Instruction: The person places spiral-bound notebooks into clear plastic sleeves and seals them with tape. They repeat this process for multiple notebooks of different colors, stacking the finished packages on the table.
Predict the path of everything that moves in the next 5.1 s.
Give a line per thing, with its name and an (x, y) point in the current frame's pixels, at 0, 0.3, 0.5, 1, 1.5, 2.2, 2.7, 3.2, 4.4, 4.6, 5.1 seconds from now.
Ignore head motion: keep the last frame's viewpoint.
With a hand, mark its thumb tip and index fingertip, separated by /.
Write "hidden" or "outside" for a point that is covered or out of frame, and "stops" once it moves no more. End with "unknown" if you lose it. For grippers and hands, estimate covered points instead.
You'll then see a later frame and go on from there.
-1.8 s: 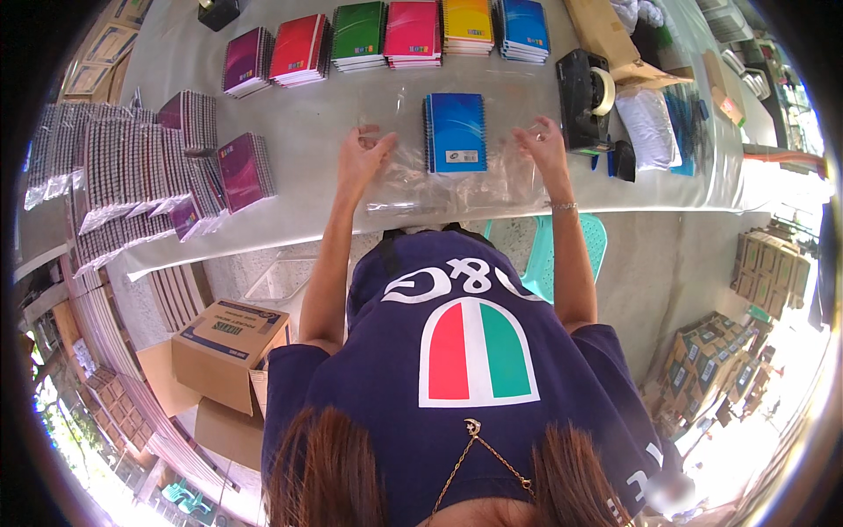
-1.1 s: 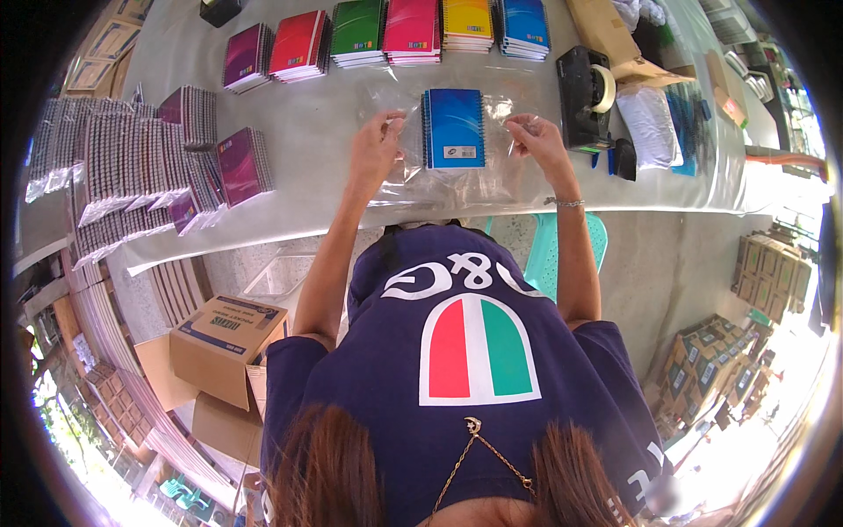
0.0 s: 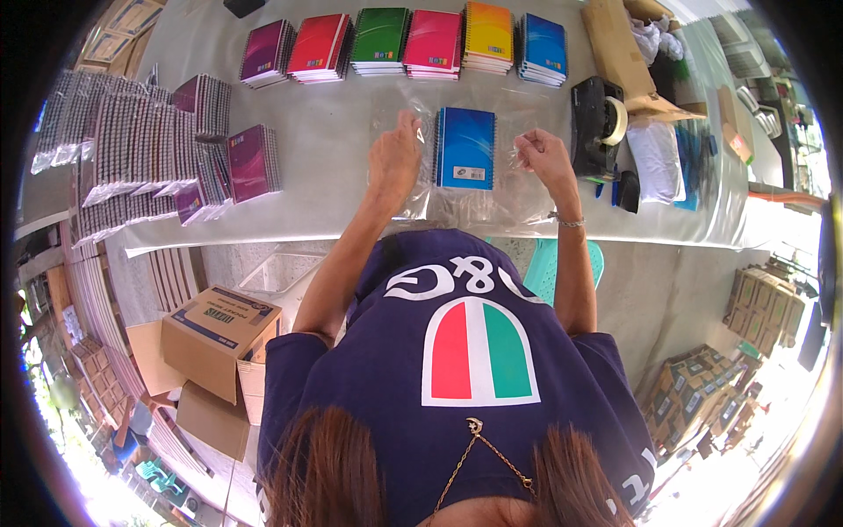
left hand: (418, 122)/(411, 125) (432, 122)/(424, 125) (435, 121)/(426, 124) (451, 124)/(441, 126) (465, 134)/(456, 136) (446, 155)/(455, 138) (460, 177)/(465, 129) (471, 185)/(474, 130) (462, 165)/(467, 122) (455, 158)/(459, 131) (451, 160)/(453, 132)
right hand: (518, 138)/(517, 145) (514, 139)/(513, 147) (520, 140)/(520, 146) (496, 142)/(493, 148) (482, 142)/(485, 142) (478, 141)/(482, 141) (482, 139)/(485, 140) (482, 139)/(483, 144) (461, 165)/(466, 121) (457, 162)/(462, 117) (619, 164)/(625, 159)

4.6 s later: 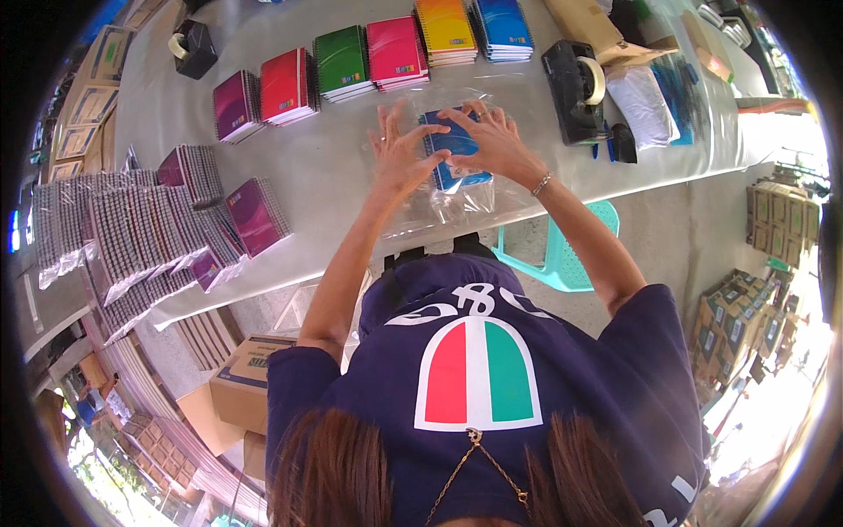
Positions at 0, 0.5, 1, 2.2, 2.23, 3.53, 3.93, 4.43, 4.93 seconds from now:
stack of spiral notebooks with blue and purple outer covers: (456, 148) (453, 148) hidden (458, 147) (458, 147) (441, 154) stops
clear plastic wrapping sheet: (456, 152) (454, 152) hidden (459, 151) (459, 151) (442, 160) (441, 163) (441, 157) (440, 156)
strip of clear tape: hidden hidden (598, 132) (447, 137) (446, 138) hidden hidden hidden hidden
right hand: (452, 161)/(443, 116) (607, 121)/(612, 114) (605, 128)/(600, 131) (445, 144)/(459, 140) (446, 145)/(462, 140) (466, 171)/(466, 125) (478, 157)/(476, 143) (493, 168)/(503, 122) (458, 185)/(457, 142)

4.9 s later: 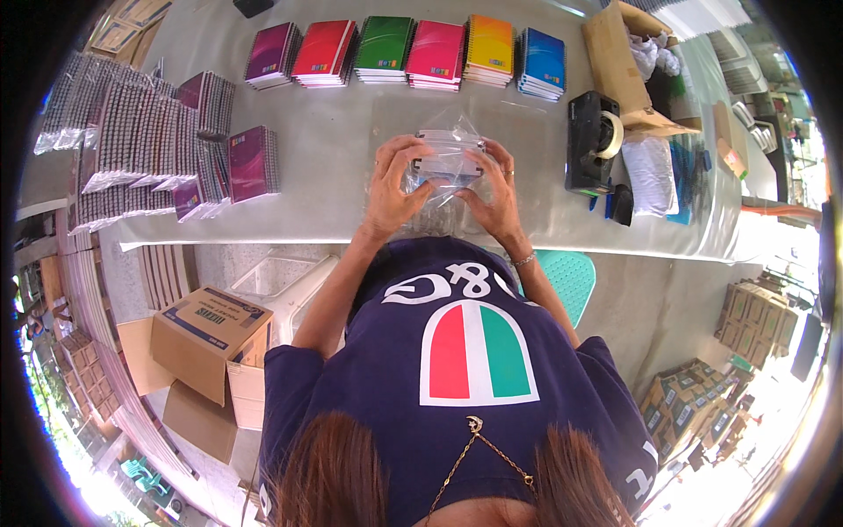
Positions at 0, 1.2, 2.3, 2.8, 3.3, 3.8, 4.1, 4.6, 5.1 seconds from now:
strip of clear tape: hidden hidden hidden hidden hidden hidden hidden (591, 207) (502, 191)
left hand: (441, 184)/(427, 149) (447, 153)/(447, 127) (436, 156)/(453, 143) (437, 157)/(451, 147) (434, 164)/(444, 158) (428, 179)/(444, 174) stops
right hand: (454, 195)/(466, 154) (459, 154)/(452, 132) (451, 162)/(457, 143) (455, 161)/(455, 143) (451, 179)/(454, 153) (514, 177)/(524, 156) (609, 175)/(601, 177) (605, 199)/(597, 203) (511, 184)/(504, 193)

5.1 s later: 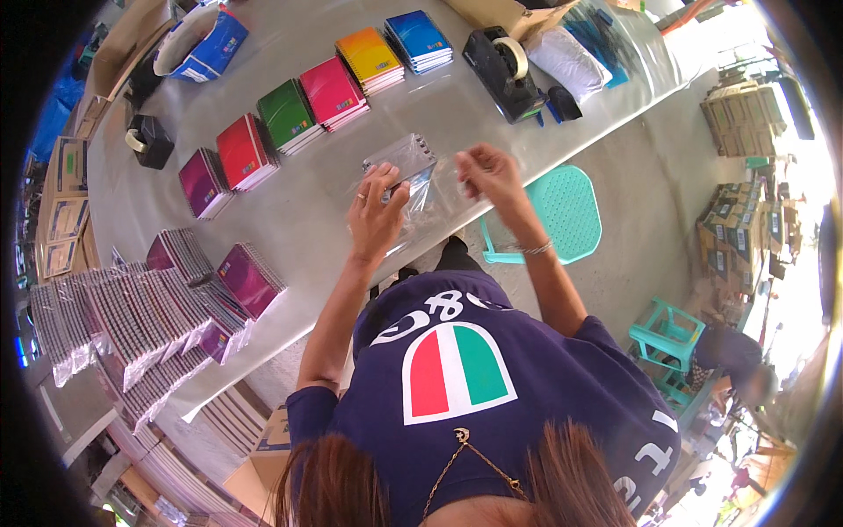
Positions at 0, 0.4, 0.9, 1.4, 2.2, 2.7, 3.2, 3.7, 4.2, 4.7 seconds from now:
clear plastic wrapping sheet: (403, 173) (401, 168) (405, 169) (413, 166) (403, 155) (399, 142) (402, 152) stops
strip of clear tape: (460, 162) (403, 175) (411, 182) hidden hidden hidden hidden hidden hidden hidden
left hand: (396, 193)/(405, 187) (399, 191)/(407, 186) (404, 200)/(411, 150) (420, 162)/(406, 102) (396, 182)/(390, 150) (374, 139)/(369, 116) (377, 144)/(364, 111) (390, 185)/(350, 156) (407, 178)/(384, 156) (406, 171)/(401, 159)
right hand: (463, 152)/(462, 163) (409, 170)/(418, 181) (412, 173)/(422, 186) (400, 198)/(383, 194) (443, 155)/(429, 131) (408, 125)/(395, 109) (428, 124)/(404, 101) (465, 136)/(458, 95) (427, 189)/(421, 137) (423, 165)/(413, 146)

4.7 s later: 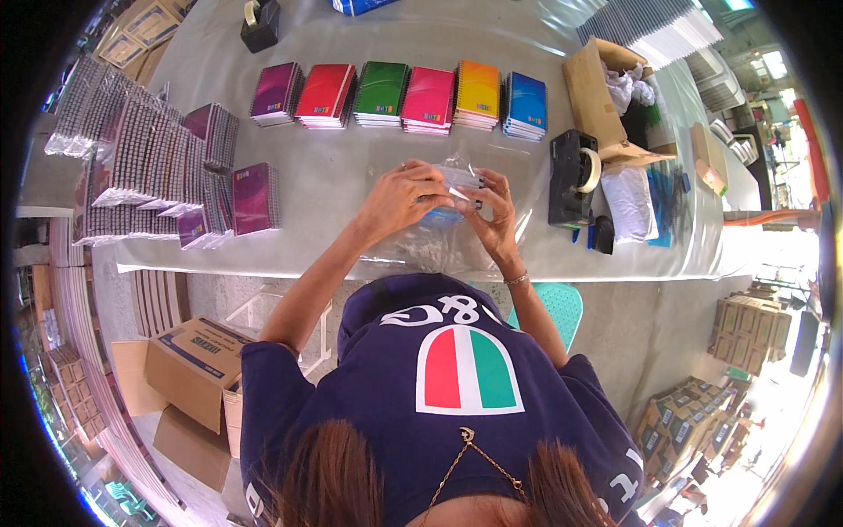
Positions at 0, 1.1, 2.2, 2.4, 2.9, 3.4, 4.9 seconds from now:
strip of clear tape: hidden hidden hidden hidden (580, 203) (577, 234) (453, 208)
left hand: (442, 205)/(445, 193) (455, 185)/(455, 167) (441, 197)/(453, 183) (439, 204)/(452, 191) (437, 201)/(447, 193) (436, 200)/(443, 198) (426, 220)/(471, 183)
right hand: (459, 210)/(462, 189) (473, 155)/(474, 135) (454, 203)/(460, 187) (465, 202)/(474, 187) (582, 205)/(578, 209) (580, 239)/(575, 244) (455, 202)/(454, 222)

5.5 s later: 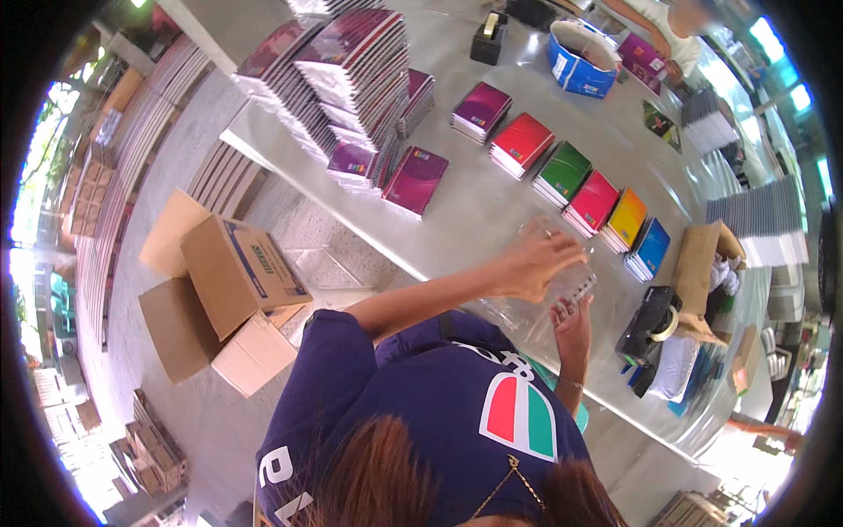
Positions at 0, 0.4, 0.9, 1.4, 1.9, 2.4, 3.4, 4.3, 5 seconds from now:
stack of spiral notebooks with blue and purple outer covers: (564, 274) (424, 159) (405, 159) stops
clear plastic wrapping sheet: (564, 274) (424, 159) (405, 159) stops
left hand: (547, 279)/(577, 257) (416, 201)/(420, 182) (456, 249)/(453, 231) (470, 284)/(476, 252) (461, 270)/(463, 249) (451, 265)/(454, 252) (467, 228)/(470, 221) (488, 231)/(494, 224) (490, 227)/(493, 220)
right hand: (586, 295)/(570, 291) (512, 259)/(511, 255) (550, 313)/(555, 308) (564, 363)/(584, 354) (585, 342)/(592, 336) (633, 265)/(634, 260) (642, 252)/(653, 254) (644, 248)/(654, 249) (653, 249)/(660, 247)

